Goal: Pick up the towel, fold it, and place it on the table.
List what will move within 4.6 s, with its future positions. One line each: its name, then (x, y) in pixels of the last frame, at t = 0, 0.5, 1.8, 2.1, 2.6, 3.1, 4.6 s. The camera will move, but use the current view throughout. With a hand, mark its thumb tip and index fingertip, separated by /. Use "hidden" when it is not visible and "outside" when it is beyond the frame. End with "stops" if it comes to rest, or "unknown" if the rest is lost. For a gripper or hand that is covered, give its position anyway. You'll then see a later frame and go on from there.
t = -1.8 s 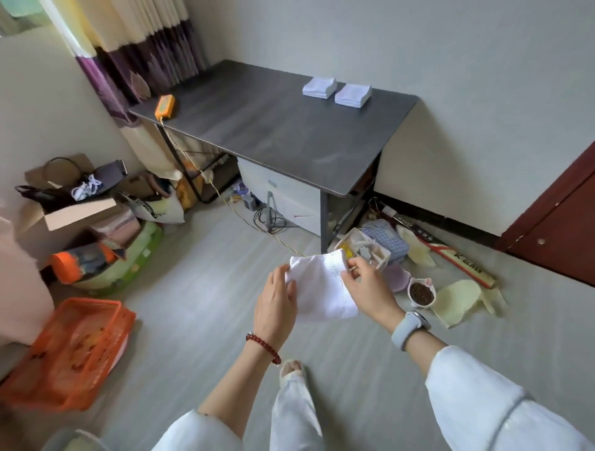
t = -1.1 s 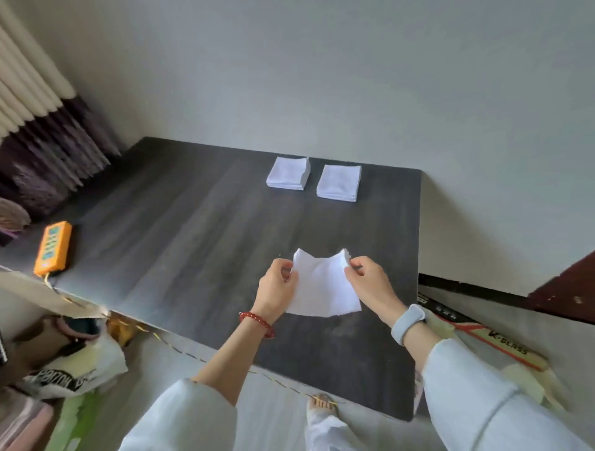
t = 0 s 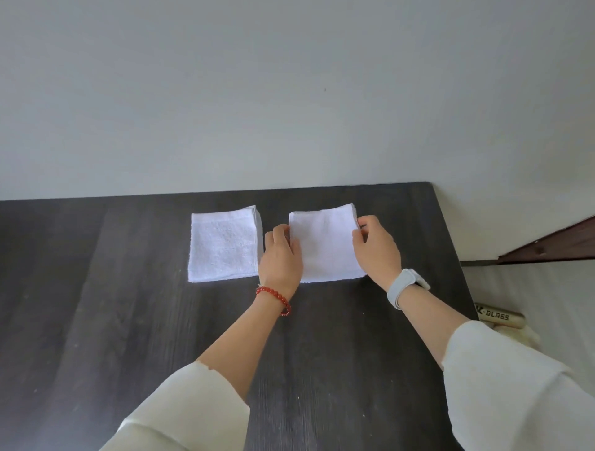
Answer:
left hand: (295, 235)/(287, 227) (319, 245)/(302, 217) unknown
right hand: (354, 229)/(357, 221) (338, 239)/(346, 208) unknown

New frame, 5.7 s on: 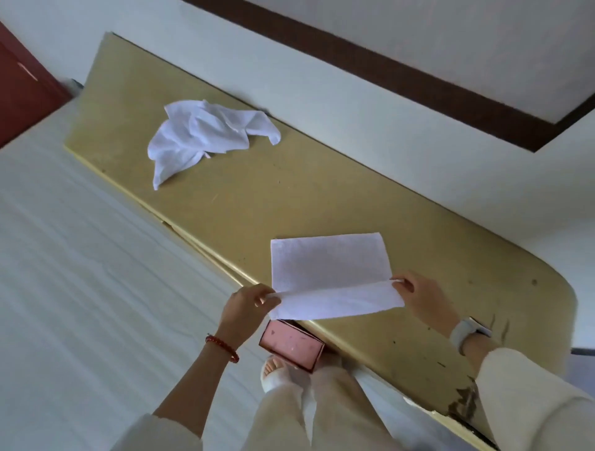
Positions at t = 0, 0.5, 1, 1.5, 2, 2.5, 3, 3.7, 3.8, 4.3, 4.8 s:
small white towel: (332, 275) (334, 274) (332, 275) (332, 275) (333, 274) (332, 274) (295, 255) (287, 247) (288, 244) (281, 236) (286, 241)
left hand: (276, 298)/(275, 296) (279, 246)/(280, 246) (272, 250)/(276, 246) (315, 244)/(315, 245) (310, 247)/(317, 248) (322, 271)/(312, 250) (280, 239)/(276, 222) (300, 295)/(300, 292) (297, 289)/(297, 291) (266, 242)/(265, 262) (267, 240)/(270, 255)
right hand: (396, 283)/(390, 281) (386, 240)/(381, 242) (384, 238)/(381, 237) (347, 244)/(346, 246) (348, 238)/(345, 244) (346, 268)/(340, 249) (342, 280)/(333, 270) (340, 272)/(328, 274) (339, 271)/(327, 269) (316, 248)/(317, 250) (308, 226)/(309, 229)

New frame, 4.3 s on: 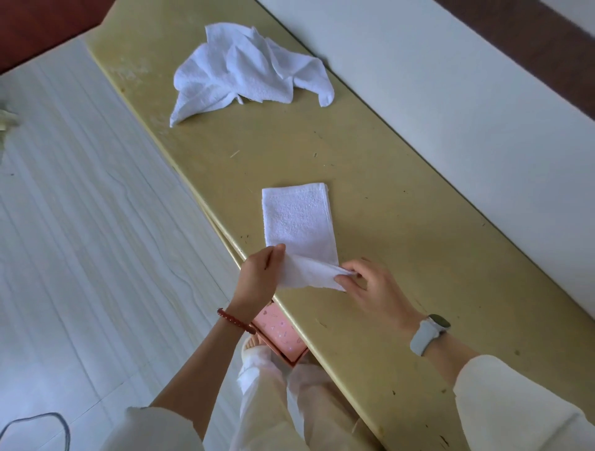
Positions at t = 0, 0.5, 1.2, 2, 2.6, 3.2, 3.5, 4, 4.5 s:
small white towel: (300, 237) (305, 245) (302, 229) (304, 227) (299, 231) (293, 226) (294, 228) (293, 227) (305, 242)
left hand: (280, 241)/(271, 267) (282, 240)/(281, 258) (263, 204)/(264, 214) (295, 240)/(292, 219) (280, 235)/(268, 216) (291, 251)/(287, 250) (280, 251)/(276, 250) (271, 232)/(266, 235) (288, 250)/(281, 230)
right hand: (338, 269)/(339, 269) (337, 237)/(336, 241) (320, 189)/(319, 190) (326, 196)/(327, 181) (323, 236)/(320, 215) (301, 234)/(292, 210) (301, 236)/(295, 216) (301, 213)/(288, 200) (317, 214)/(321, 204)

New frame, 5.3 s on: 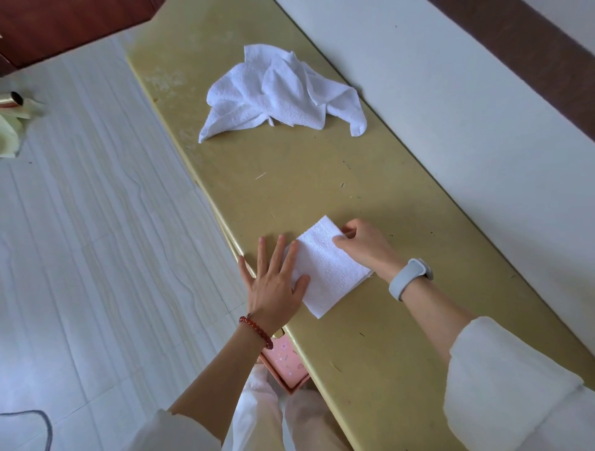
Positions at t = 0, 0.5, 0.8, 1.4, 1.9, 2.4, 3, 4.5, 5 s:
small white towel: (328, 267) (313, 255) (273, 258) outside outside outside outside outside outside
left hand: (306, 273)/(294, 237) (308, 238)/(304, 244) (265, 236)/(271, 234) outside outside outside outside outside outside
right hand: (337, 239)/(341, 238) (335, 230)/(331, 204) (307, 237)/(303, 249) outside outside outside outside outside outside

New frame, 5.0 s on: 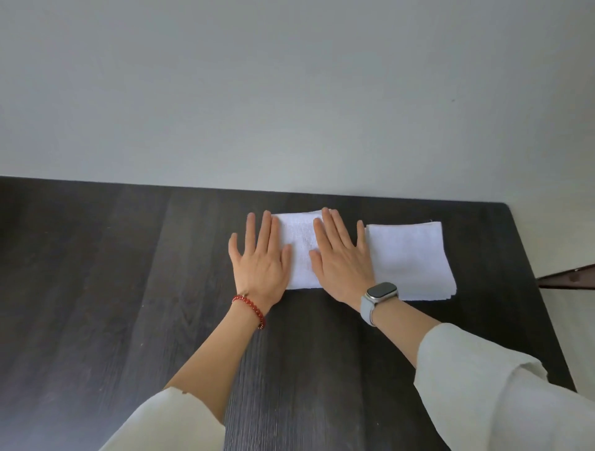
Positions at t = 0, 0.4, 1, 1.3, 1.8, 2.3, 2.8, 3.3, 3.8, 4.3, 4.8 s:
left hand: (285, 245)/(272, 224) (297, 240)/(277, 204) outside unknown
right hand: (314, 250)/(321, 223) (362, 244)/(355, 217) unknown

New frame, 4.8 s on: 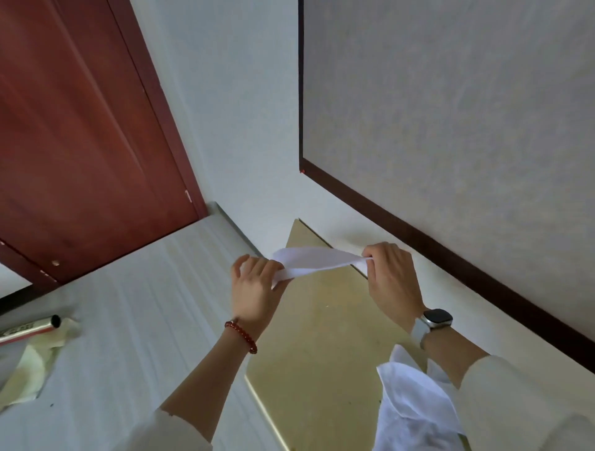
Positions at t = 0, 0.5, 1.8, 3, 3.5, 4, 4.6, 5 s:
small white towel: (318, 260) (320, 340) (318, 327) (313, 326) (314, 327) (322, 326) (309, 333) (308, 332)
left hand: (287, 273)/(277, 274) (289, 386)/(289, 386) (273, 301)/(272, 303) (293, 295)/(297, 299) (292, 302)/(294, 301) (305, 321)/(300, 305) (305, 363)/(306, 362) (302, 391)/(303, 381)
right hand: (375, 261)/(367, 258) (379, 376)/(380, 379) (359, 294)/(356, 294) (321, 294)/(321, 298) (324, 303)/(322, 297) (339, 310)/(342, 296) (349, 386)/(342, 381) (348, 377)/(347, 381)

